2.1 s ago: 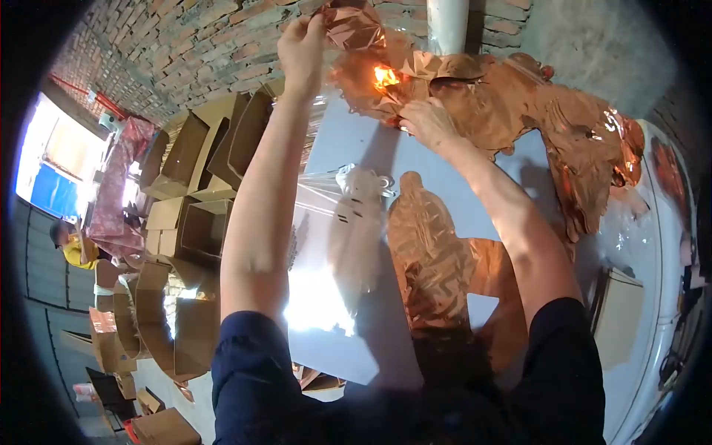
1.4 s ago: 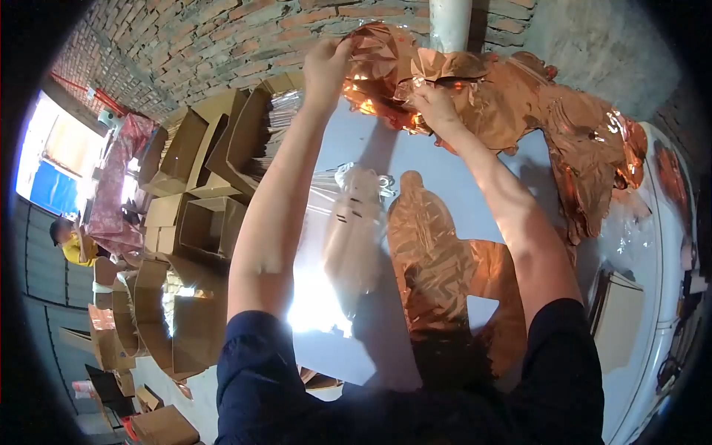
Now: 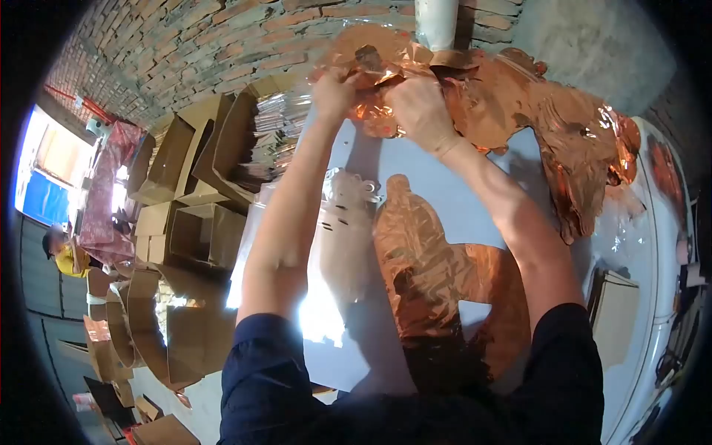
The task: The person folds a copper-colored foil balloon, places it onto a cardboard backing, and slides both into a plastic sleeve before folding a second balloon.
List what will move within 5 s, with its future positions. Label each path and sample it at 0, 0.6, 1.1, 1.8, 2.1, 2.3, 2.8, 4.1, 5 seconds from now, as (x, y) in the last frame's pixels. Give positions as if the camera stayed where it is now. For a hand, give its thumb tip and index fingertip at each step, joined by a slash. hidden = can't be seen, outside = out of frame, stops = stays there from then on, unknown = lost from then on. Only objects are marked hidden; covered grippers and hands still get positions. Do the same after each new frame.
copper foil balloon: (384, 69) (383, 62) (381, 66) (390, 62) (376, 34) (361, 21) outside (645, 151) hidden
left hand: (357, 76)/(350, 75) (353, 32)/(345, 31) (394, 126)/(389, 81) (373, 26)/(369, 21) outside outside outside unknown
right hand: (393, 109)/(392, 97) (383, 128)/(394, 119) (384, 122)/(392, 120) (375, 128)/(376, 97) (375, 131)/(375, 99) (374, 130)/(376, 99) (363, 103)/(367, 82) (646, 281)/(633, 278) unknown

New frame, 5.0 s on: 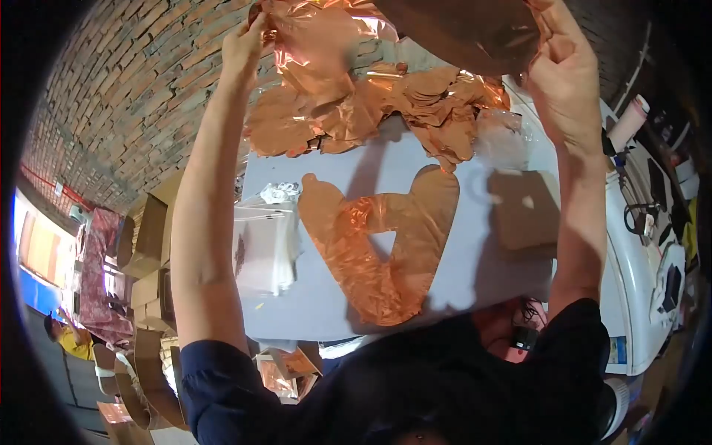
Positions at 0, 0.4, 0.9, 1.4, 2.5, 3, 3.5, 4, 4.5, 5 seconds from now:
copper foil balloon: (400, 22) (466, 84) (395, 119) (382, 92) (379, 126) (376, 113) (369, 130) (364, 154) (365, 164) (335, 159)
left hand: (263, 14)/(272, 17) (255, 24)/(268, 23) outside/(335, 7) outside outside outside (318, 49)/(309, 44) (336, 89)/(336, 79) (337, 94)/(343, 100) (283, 47)/(297, 34)
right hand: (494, 39)/outside (542, 9)/outside (363, 31)/(368, 28) outside (418, 36)/(383, 38) (390, 28)/(385, 29) (362, 86)/(354, 72) (344, 113)/(344, 93) (337, 125)/(349, 104) (357, 141)/(382, 133)

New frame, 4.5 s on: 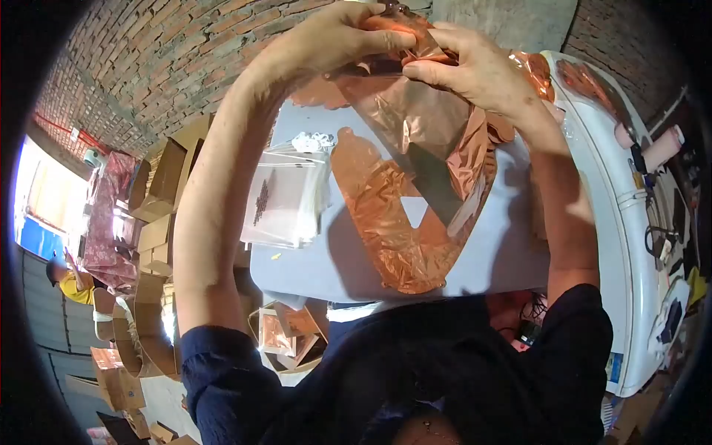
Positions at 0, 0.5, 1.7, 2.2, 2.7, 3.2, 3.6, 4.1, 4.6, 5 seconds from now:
copper foil balloon: (428, 117) (398, 106) (384, 80) (390, 82) (384, 100) (425, 200) (425, 204) (421, 206) stops
left hand: (415, 40)/(416, 49) outside outside (270, 8)/outside (269, 62)/(271, 50) (399, 279)/(407, 263) (407, 291)/(412, 281) (413, 292)/(415, 286) stops
right hand: (407, 71)/(419, 55) (425, 93)/(447, 91) (473, 101)/(481, 91) (500, 103)/(502, 101) (471, 91)/(472, 82) (467, 132)/(463, 131) (480, 139)/(470, 129) (407, 158)/(402, 138) (415, 149)/(415, 139) (412, 144)/(408, 139)

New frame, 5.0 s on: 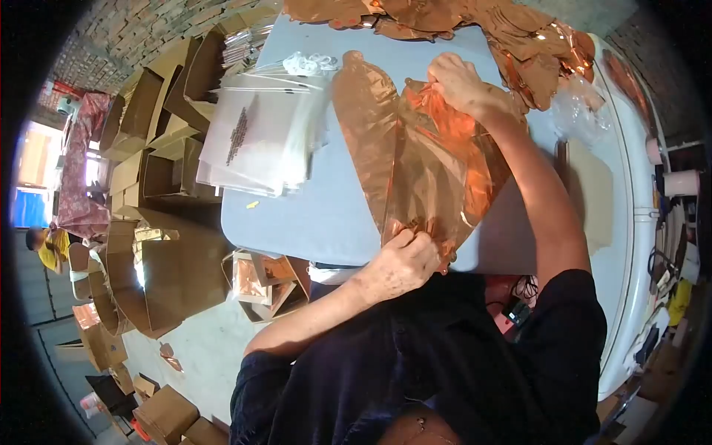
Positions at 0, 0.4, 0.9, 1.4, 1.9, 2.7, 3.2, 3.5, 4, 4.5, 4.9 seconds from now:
copper foil balloon: (439, 165) (442, 160) (435, 171) (432, 179) (429, 186) (445, 181) (437, 182) stops
left hand: (423, 266)/(427, 257) (422, 264)/(426, 255) (422, 261)/(427, 254) (369, 258)/(368, 236) (379, 258)/(380, 242) (377, 258)/(382, 246) (375, 236)/(381, 221) (377, 238)/(379, 226) (381, 243)/(383, 225) (381, 243)/(383, 218) (381, 255)/(387, 222)
right hand: (436, 85)/(432, 77) (445, 81)/(437, 73) (414, 126)/(413, 96) (412, 126)/(416, 92) (436, 157)/(436, 120) (489, 295)/(494, 293) (436, 290)/(433, 263) (403, 286)/(394, 251) (404, 274)/(403, 238) (396, 265)/(399, 230) (394, 262)/(397, 228)

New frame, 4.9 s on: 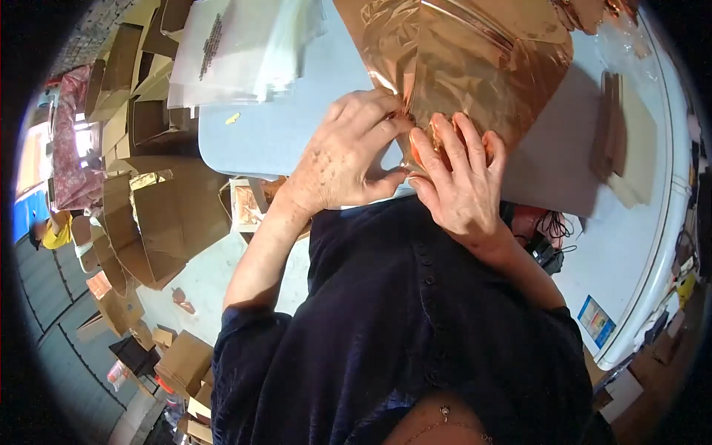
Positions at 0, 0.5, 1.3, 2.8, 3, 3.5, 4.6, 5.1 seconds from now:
copper foil balloon: (469, 76) (467, 73) (476, 70) (464, 78) (466, 80) (467, 80) (479, 60) (486, 52)
left hand: (398, 170)/(408, 125) (399, 172)/(407, 129) (401, 172)/(414, 132) (401, 166)/(411, 127) (399, 165)/(409, 129) (382, 157)/(405, 134) (401, 171)/(408, 126) (451, 94)/(470, 45)
right hand: (415, 180)/(421, 134) (416, 181)/(424, 133) outside (496, 18)/outside (464, 127)/(466, 80) (452, 143)/(450, 94) (448, 140)/(449, 88) (445, 141)/(449, 96)

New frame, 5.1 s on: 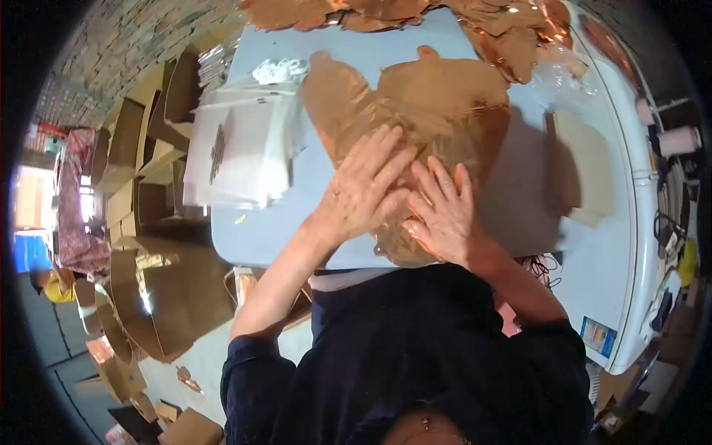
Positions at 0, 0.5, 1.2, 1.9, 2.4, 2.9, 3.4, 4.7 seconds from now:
left hand: (402, 190)/(411, 148) (412, 161)/(418, 126) (413, 164)/(418, 126) (413, 165)/(418, 122) (417, 163)/(416, 115) (410, 155)/(401, 106) (393, 145)/(390, 112) (299, 120)/(318, 128)
right hand: (408, 225)/(405, 188) (416, 205)/(418, 168) (476, 81)/(490, 73) (486, 50)/(486, 47) (412, 38)/(413, 39) (314, 53)/(312, 50) (320, 54)/(316, 49) (404, 168)/(401, 127)

